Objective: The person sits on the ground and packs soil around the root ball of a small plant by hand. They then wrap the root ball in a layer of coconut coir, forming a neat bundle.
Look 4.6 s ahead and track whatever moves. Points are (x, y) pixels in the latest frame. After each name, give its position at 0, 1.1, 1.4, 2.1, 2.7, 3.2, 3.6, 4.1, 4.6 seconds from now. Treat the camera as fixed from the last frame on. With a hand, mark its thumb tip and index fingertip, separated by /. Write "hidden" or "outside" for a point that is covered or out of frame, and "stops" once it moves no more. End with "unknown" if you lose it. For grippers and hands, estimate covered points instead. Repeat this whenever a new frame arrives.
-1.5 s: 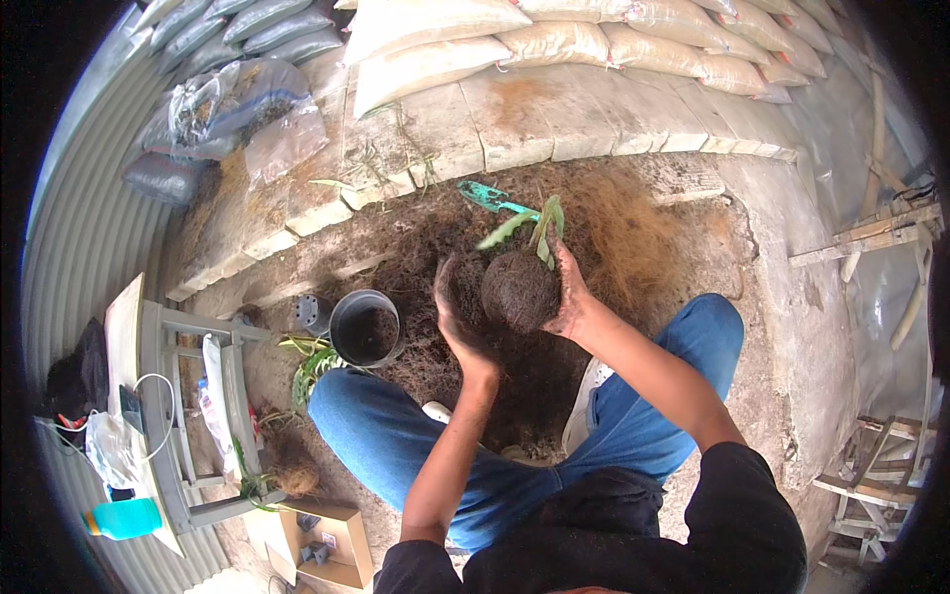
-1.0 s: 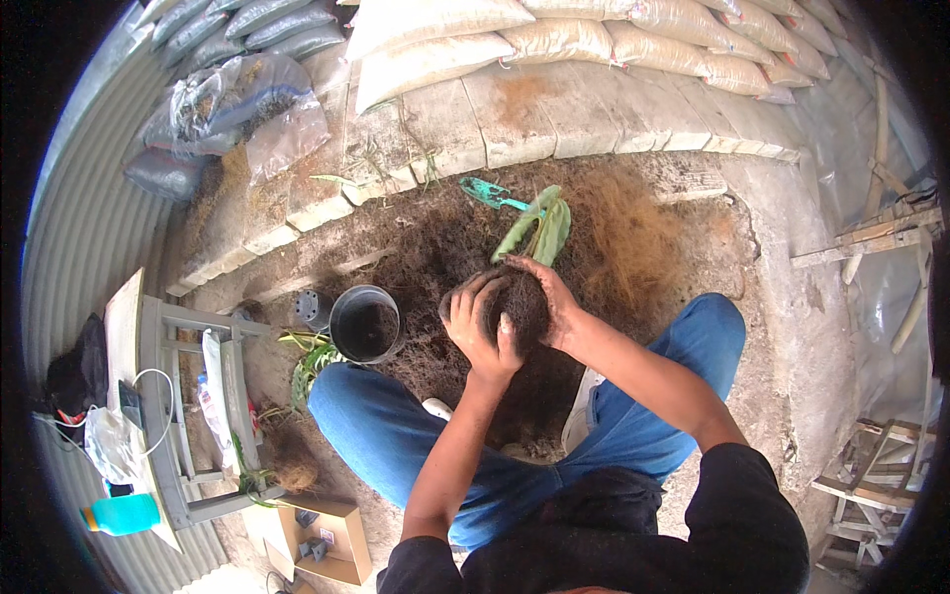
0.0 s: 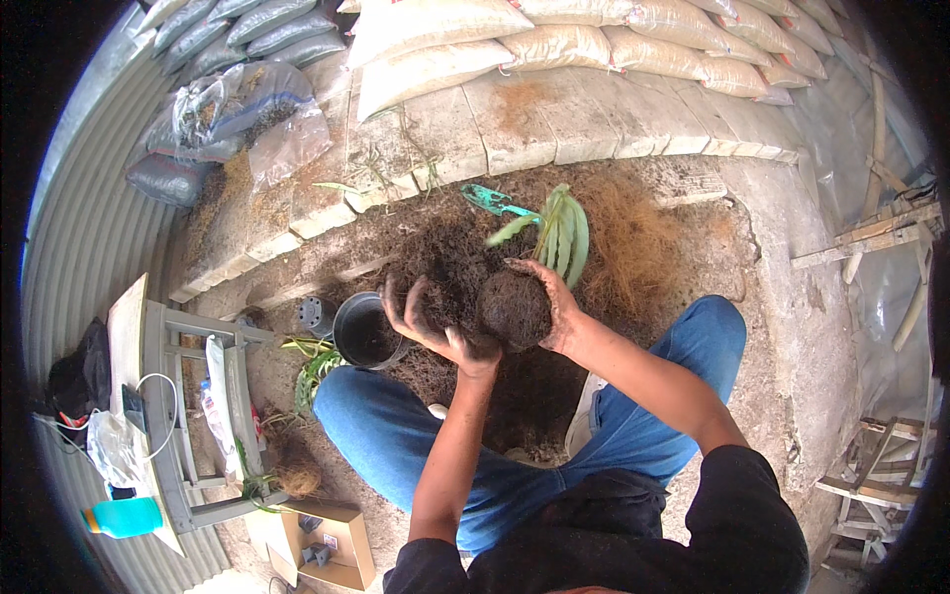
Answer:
small plant with soil root ball: (517, 304) (525, 286) (517, 279) (518, 284) (526, 287) (490, 291) (488, 295) (481, 294) (491, 288)
left hand: (456, 325)/(429, 278) (393, 307)/(400, 274) (452, 279)/(489, 258) (463, 280)/(501, 264) (538, 307)/(513, 265) (445, 274)/(480, 254) (444, 277)/(476, 258) (432, 276)/(466, 255) (445, 265)/(479, 243)
right hand: (521, 262)/(498, 269) (536, 248)/(508, 254) (546, 224)/(515, 240) (536, 249)/(507, 254) (532, 259)/(512, 266) (527, 235)/(523, 212) (503, 287)/(497, 241) (556, 252)/(528, 194) (546, 268)/(540, 199)

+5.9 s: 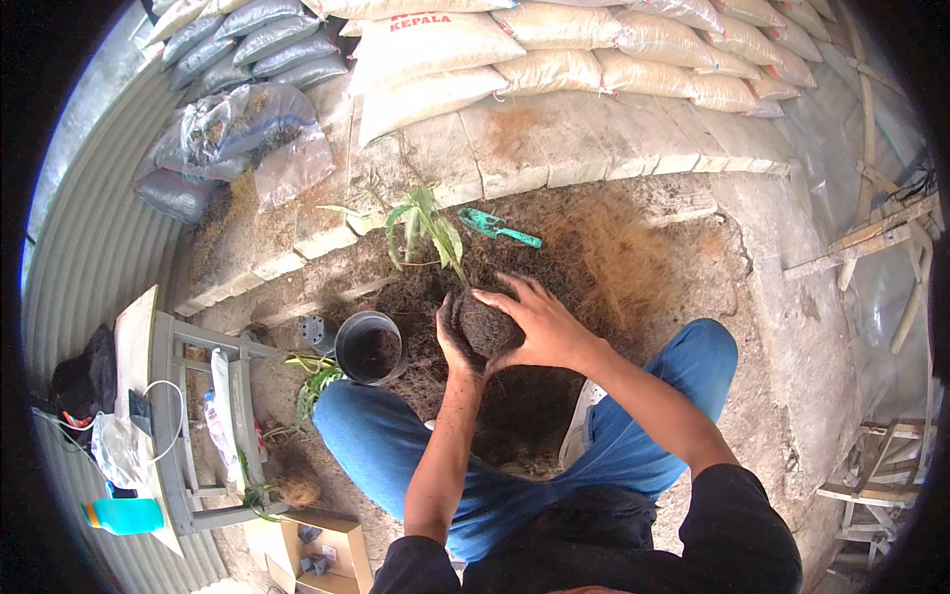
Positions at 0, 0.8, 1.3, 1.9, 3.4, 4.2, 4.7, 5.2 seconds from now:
small plant with soil root ball: (487, 318) (489, 315) (478, 326) (479, 324) (488, 314) (509, 317) (490, 307) (483, 310)
left hand: (440, 300)/(468, 284) (444, 294)/(476, 278) (426, 304)/(466, 282) (426, 303)/(468, 281) (438, 299)/(463, 282) (470, 303)/(483, 280) (455, 303)/(475, 282) (444, 301)/(474, 279)
right hand: (496, 355)/(489, 282) (515, 305)/(507, 241) (500, 364)/(478, 286) (511, 341)/(479, 281) (522, 274)/(512, 263) (522, 277)/(498, 286) (518, 279)/(520, 266) (485, 311)/(498, 275)

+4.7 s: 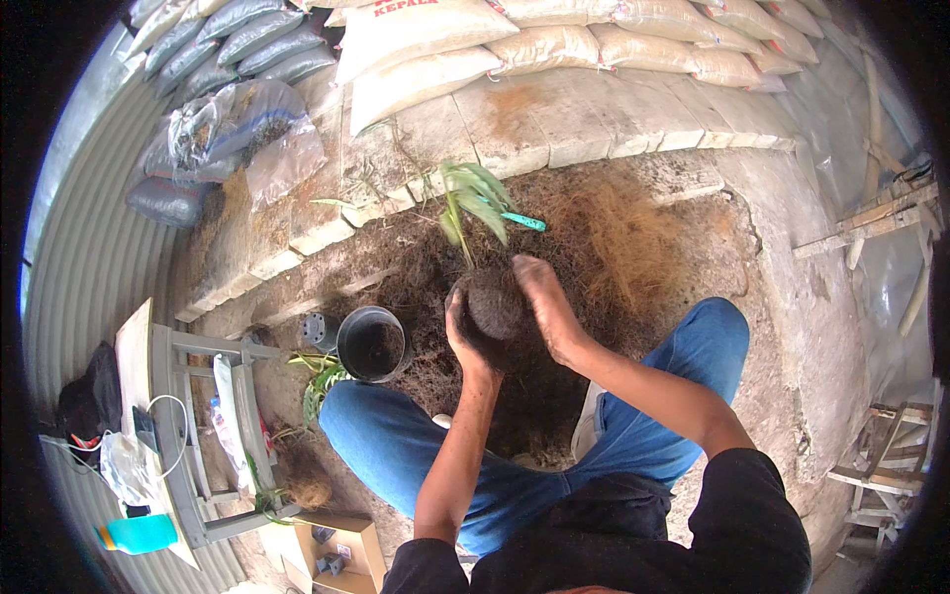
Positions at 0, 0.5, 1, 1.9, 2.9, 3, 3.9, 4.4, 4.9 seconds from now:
small plant with soil root ball: (491, 300) (484, 304) (486, 304) (494, 306) (493, 310) (494, 311) (486, 321) (478, 312) (487, 310)
left hand: (455, 298)/(474, 274) (443, 297)/(473, 271) (446, 295)/(474, 273) (461, 294)/(487, 271) (444, 303)/(472, 274) (444, 302)/(473, 274) (437, 305)/(470, 283) (436, 301)/(464, 273) (449, 300)/(472, 271)
right hand: (520, 269)/(521, 254) (486, 306)/(498, 265) (494, 329)/(505, 251) (517, 314)/(541, 227) (503, 341)/(491, 256) (507, 341)/(493, 254) (508, 352)/(480, 278) (511, 311)/(492, 259) (495, 330)/(486, 260)

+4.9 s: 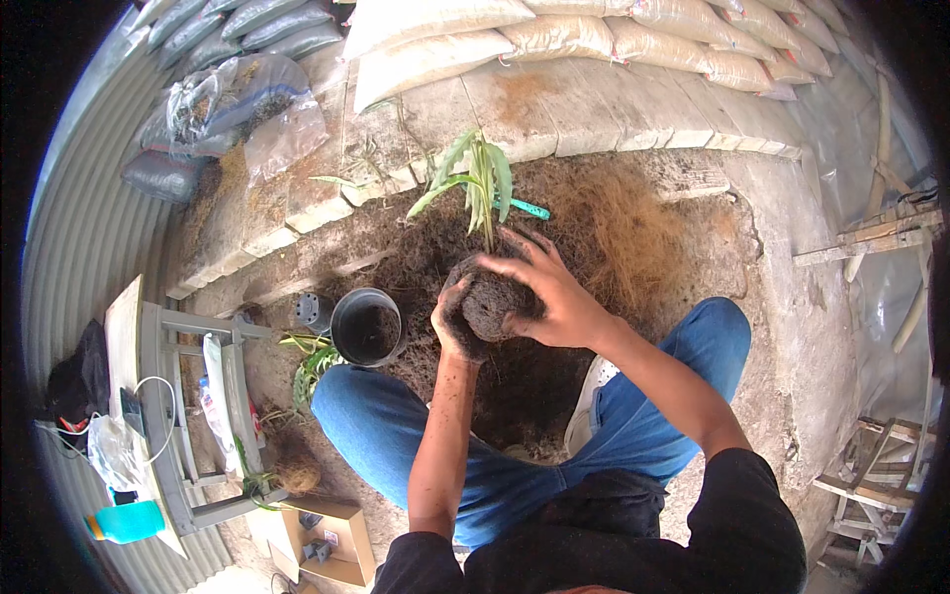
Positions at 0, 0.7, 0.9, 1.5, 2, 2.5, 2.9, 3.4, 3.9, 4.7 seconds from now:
small plant with soil root ball: (493, 297) (523, 299) (528, 291) (506, 284) (512, 296) (520, 307) (525, 300) (526, 302) (524, 290) (525, 287)
left hand: (454, 284)/(479, 256) (534, 304)/(512, 268) (510, 285)/(488, 251) (519, 283)/(491, 253) (508, 280)/(497, 265) (520, 294)/(517, 276) (513, 278)/(508, 264) (524, 282)/(516, 263) (508, 278)/(478, 255) (522, 280)/(474, 252)
right hand: (502, 318)/(497, 245) (534, 264)/(512, 271) (539, 258)/(515, 264) (536, 246)/(513, 249) (538, 247)/(506, 261) (533, 274)/(518, 282) (546, 266)/(525, 270) (546, 266)/(527, 271) (552, 253)/(526, 256) (552, 254)/(530, 258)

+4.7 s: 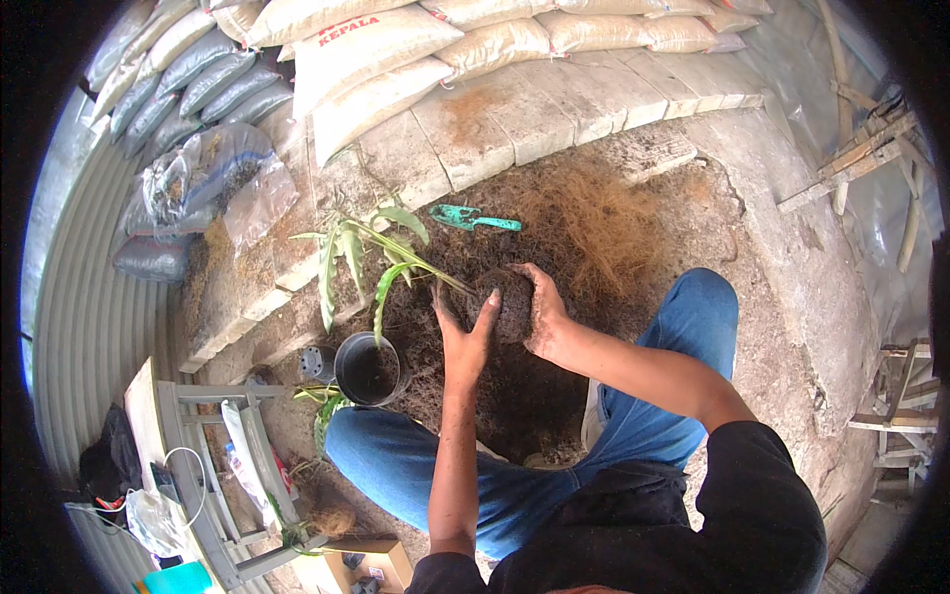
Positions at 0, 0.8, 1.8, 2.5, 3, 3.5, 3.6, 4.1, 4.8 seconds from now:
small plant with soil root ball: (500, 303) (490, 305) (488, 293) (490, 305) (483, 300) (465, 313) (462, 312) (474, 284) (419, 317)
left hand: (494, 298)/(447, 280) (491, 306)/(459, 281) (444, 302)/(435, 282) (511, 319)/(460, 273) (449, 314)/(424, 291) (423, 313)/(453, 284) (417, 310)/(449, 281) (411, 304)/(442, 273) (374, 314)/(402, 284)
right hand: (520, 266)/(499, 274) (503, 250)/(480, 273) (524, 244)/(487, 257) (517, 253)/(484, 262) (482, 285)/(482, 277) (470, 322)/(467, 267) (472, 320)/(473, 250) (469, 314)/(475, 260) (501, 306)/(508, 285)

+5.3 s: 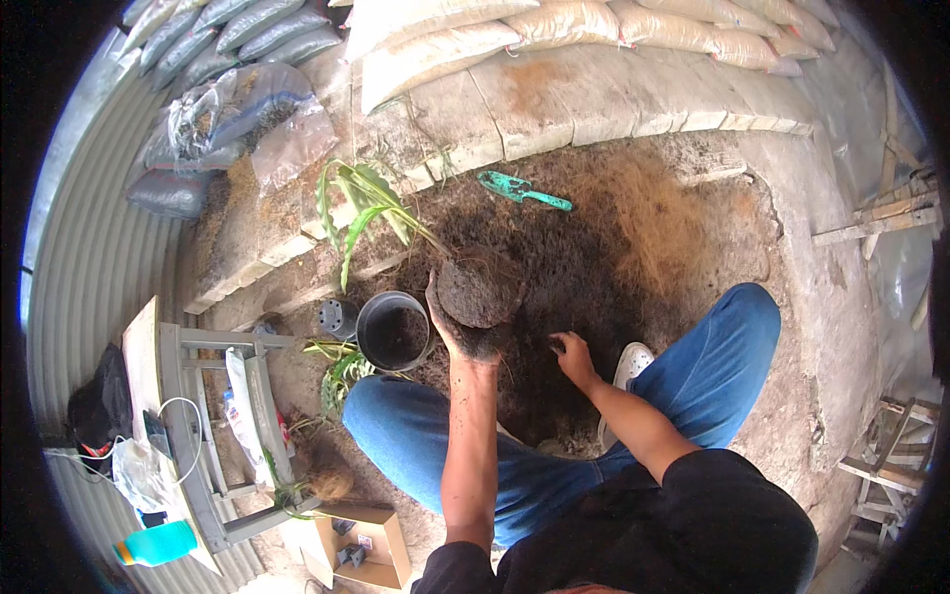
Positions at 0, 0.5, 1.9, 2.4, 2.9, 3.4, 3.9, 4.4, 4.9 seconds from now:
small plant with soil root ball: (478, 285) (491, 287) (514, 289) (518, 289) (522, 296) (527, 291) (534, 295) (525, 295) (526, 298)
left hand: (429, 277)/(465, 249) (444, 275)/(478, 254) (478, 273)/(506, 251) (481, 271)/(514, 251) (486, 273)/(513, 260) (485, 272)/(516, 259) stops
right hand: (553, 348)/(550, 337) (554, 242)/(534, 242) (539, 227)/(520, 254) (577, 197)/(524, 210) (521, 289)/(541, 225) (533, 285)/(557, 219) (538, 313)/(548, 234) (548, 308)/(585, 222) (537, 352)/(546, 263)

